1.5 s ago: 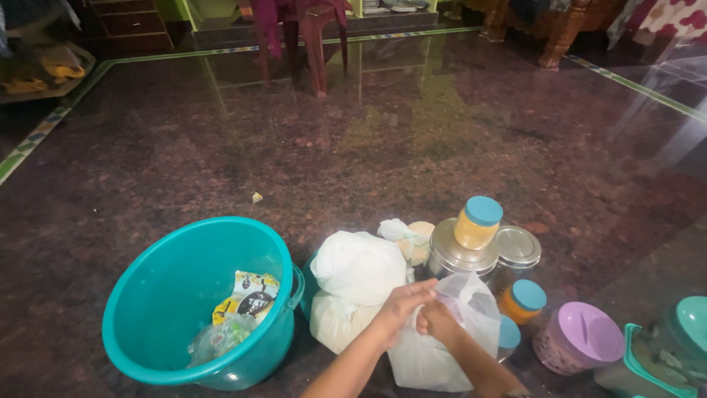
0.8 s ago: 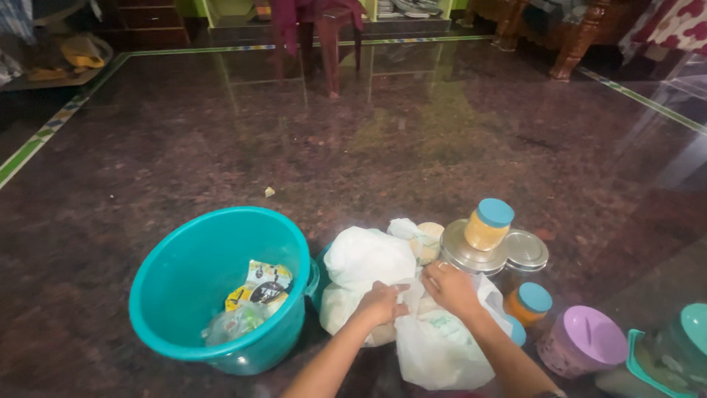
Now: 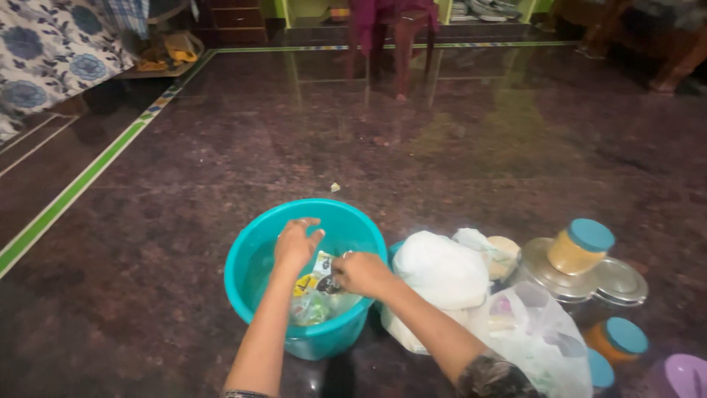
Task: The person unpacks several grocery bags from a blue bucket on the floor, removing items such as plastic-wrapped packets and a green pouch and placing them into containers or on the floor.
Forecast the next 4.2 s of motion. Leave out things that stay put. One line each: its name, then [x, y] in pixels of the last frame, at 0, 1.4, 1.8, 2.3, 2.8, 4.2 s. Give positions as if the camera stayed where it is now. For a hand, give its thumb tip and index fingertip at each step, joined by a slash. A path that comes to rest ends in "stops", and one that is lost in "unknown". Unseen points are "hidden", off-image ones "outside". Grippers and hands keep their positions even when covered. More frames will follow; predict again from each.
teal plastic bucket: [307, 276] [331, 310] [333, 311] [333, 313] [330, 314] [326, 294]
green food pouch: [313, 310] [313, 310] [318, 316] [324, 323] [343, 335] [338, 325]
small clear plastic bag: [309, 310] [309, 310] [317, 317] [319, 320] [335, 331] [332, 323]
left hand: [321, 233]/[315, 221] [278, 251]/[282, 223] [284, 251]/[286, 223] [284, 255]/[286, 224] [282, 258]/[282, 227] [277, 238]/[280, 213]
right hand: [338, 279]/[337, 272] [343, 305]/[344, 299] [324, 325]/[319, 303] [320, 318]/[316, 304] [329, 333]/[315, 314] [347, 317]/[343, 309]

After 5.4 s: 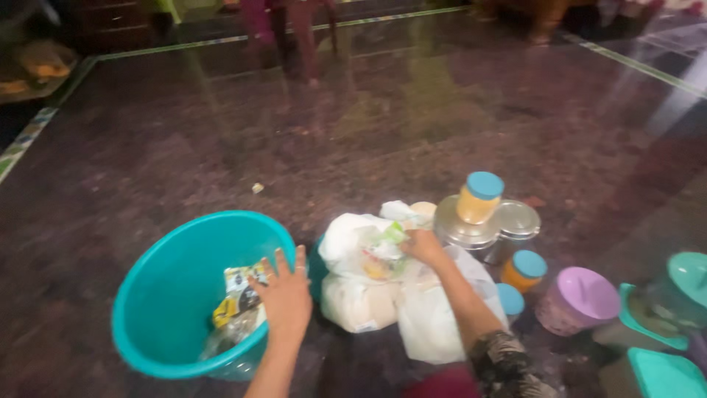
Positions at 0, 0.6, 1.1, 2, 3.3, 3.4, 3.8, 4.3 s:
teal plastic bucket: [207, 295] [207, 295] [207, 295] [207, 295] [207, 295] [207, 295] [233, 266] [140, 295]
green food pouch: [381, 250] [393, 254] [392, 262] stops
small clear plastic bag: [372, 254] [385, 257] [387, 266] stops
round purple container: [569, 307] [569, 307] [569, 307] [569, 307] [557, 303] [551, 292] [447, 297] [293, 340]
round purple lid: [588, 292] [588, 292] [588, 292] [588, 292] [589, 282] [586, 272] [461, 271] [283, 320]
rectangular container with teal lid: [654, 376] [654, 376] [654, 376] outside outside outside outside hidden
left hand: [306, 284]/[299, 249] [398, 291]/[401, 256] [401, 281]/[398, 249] [399, 292]/[411, 248] [392, 291]/[396, 239] [389, 285]/[394, 237] [307, 266]/[317, 232] [233, 287]/[223, 252]
right hand: [400, 246]/[403, 233] [406, 256]/[412, 242] [594, 275]/[593, 263] outside/[694, 387] [617, 302]/[600, 304] [614, 288]/[594, 292] [493, 272]/[477, 270] [301, 314]/[303, 306]

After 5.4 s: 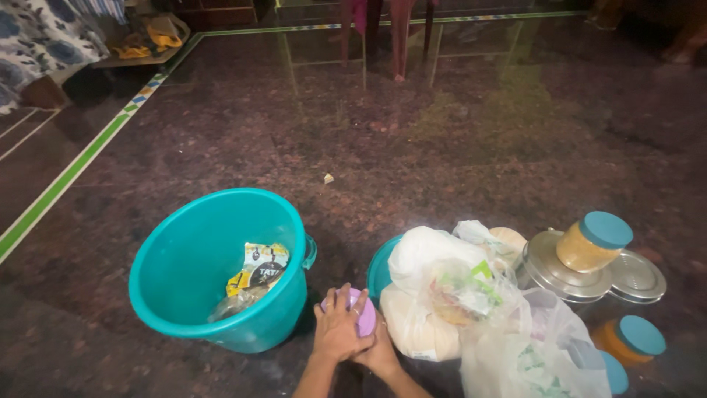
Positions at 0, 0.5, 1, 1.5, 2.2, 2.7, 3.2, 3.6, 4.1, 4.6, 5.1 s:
green food pouch: [466, 294] [466, 294] [466, 294] [472, 292] [483, 299] [475, 304] [492, 292] [496, 296] [535, 283] [552, 283] [521, 287]
small clear plastic bag: [462, 296] [462, 296] [462, 296] [462, 296] [478, 306] [466, 309] [478, 312] [477, 320] [484, 318] [480, 313] [434, 279]
round purple lid: [351, 311] [359, 308] [381, 331] [411, 393] [405, 382] stops
left hand: [372, 341]/[365, 291] [377, 337]/[369, 287] [404, 359]/[396, 305] outside/[434, 386] [469, 305]/[474, 285] [460, 343]/[481, 331] [462, 362]/[463, 348] [445, 312]/[450, 297] [441, 327]/[456, 288] [446, 331]/[457, 290] [403, 286]/[398, 247]
right hand: [341, 353]/[360, 302] [349, 354]/[371, 298] [428, 341]/[416, 337] [520, 278]/[504, 269] [498, 293]/[488, 285] [495, 316]/[495, 307] [517, 277]/[523, 270] [523, 285]/[524, 276] [580, 274]/[583, 265] [612, 268]/[617, 261] [562, 268]/[567, 260]

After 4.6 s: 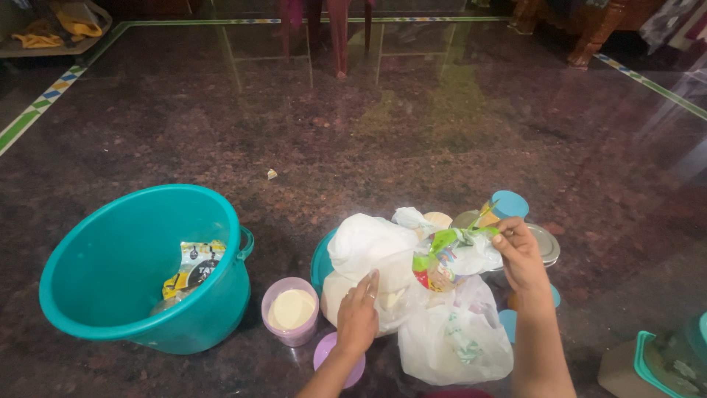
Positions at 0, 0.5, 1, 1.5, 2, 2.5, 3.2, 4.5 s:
green food pouch: [451, 255] [427, 261] [368, 274] [328, 341] [321, 346] stops
small clear plastic bag: [398, 290] [355, 262] [286, 235] [289, 245] [283, 253] [299, 267] [292, 279] [292, 287]
left hand: [367, 309]/[374, 271] [324, 272]/[317, 234] [265, 257]/[257, 215] [254, 264]/[249, 222] [252, 272]/[254, 230] [278, 284]/[276, 248] [274, 304]/[262, 295] [260, 288]/[265, 288]
right hand: [496, 239]/[500, 232] [461, 242]/[465, 235] [388, 254]/[391, 251] [336, 329]/[335, 322] [335, 335]/[332, 327] [302, 259]/[335, 222] [321, 265]/[313, 267] [319, 256]/[304, 262]

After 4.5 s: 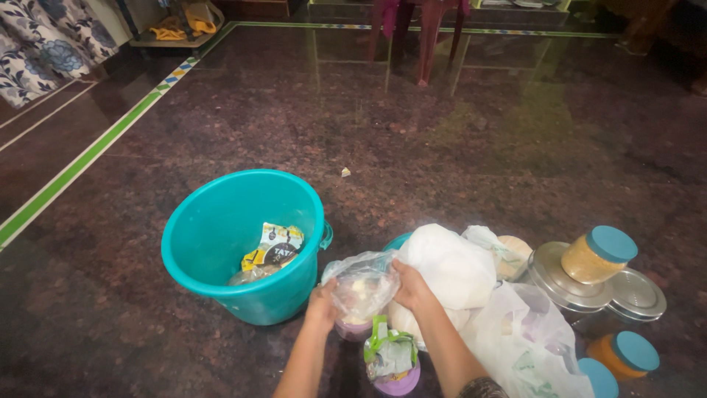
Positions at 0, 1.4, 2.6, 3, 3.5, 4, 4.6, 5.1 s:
white carrier bag with green print: [523, 345] [523, 345] [523, 345] [523, 345] [523, 345] [523, 345] [551, 372] [538, 367]
small clear plastic bag: [361, 284] [374, 282] [356, 286] [360, 279] [350, 275] [393, 257] [550, 270] [542, 307]
left hand: [334, 279]/[338, 280] [368, 306]/[358, 296] [362, 312]/[354, 303] [348, 272]/[356, 287] [324, 261]/[346, 253] [396, 302]/[398, 267] [540, 353]/[518, 303] [485, 331]/[479, 327]
right hand: [393, 259]/[378, 262] [378, 254]/[374, 256] [371, 292]/[363, 284] [373, 273]/[367, 271] [365, 273]/[357, 277] [385, 266]/[379, 258] [565, 276]/[566, 257] [562, 311]/[557, 293]

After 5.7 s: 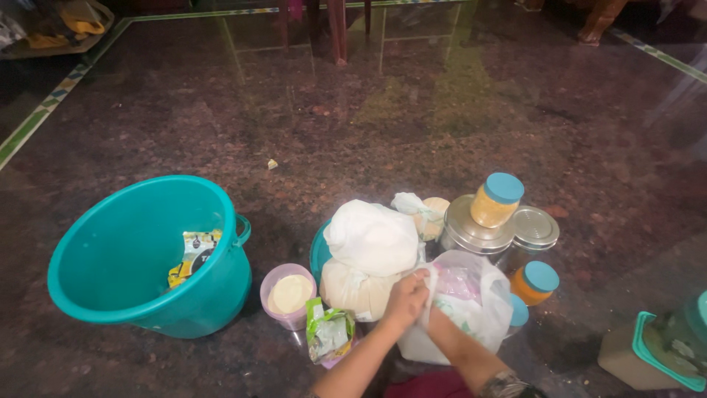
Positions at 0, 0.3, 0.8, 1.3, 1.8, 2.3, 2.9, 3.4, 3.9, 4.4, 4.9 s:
white carrier bag with green print: [458, 306] [447, 304] [437, 301] stops
green food pouch: [329, 334] [329, 334] [333, 333] [328, 327] [331, 298] [311, 278] [284, 260] [269, 257] [250, 247] [266, 249] [265, 254]
left hand: [424, 290]/[430, 276] [406, 284]/[401, 280] [322, 320]/[328, 313] [320, 308]/[331, 297] [295, 280]/[308, 285] [278, 273]/[308, 279] [254, 279]/[259, 262] [250, 282]/[251, 270] [232, 276]/[236, 265] [234, 280]/[231, 266] [217, 274]/[218, 261]
right hand: [395, 305]/[390, 295] [397, 302]/[393, 294] [396, 265]/[393, 266] [344, 317]/[339, 303] [356, 280]/[352, 275] [333, 250]/[325, 245] [290, 214]/[291, 221] [303, 218]/[294, 207] [261, 251]/[267, 239] [296, 250]/[296, 249] [297, 270]/[292, 263]

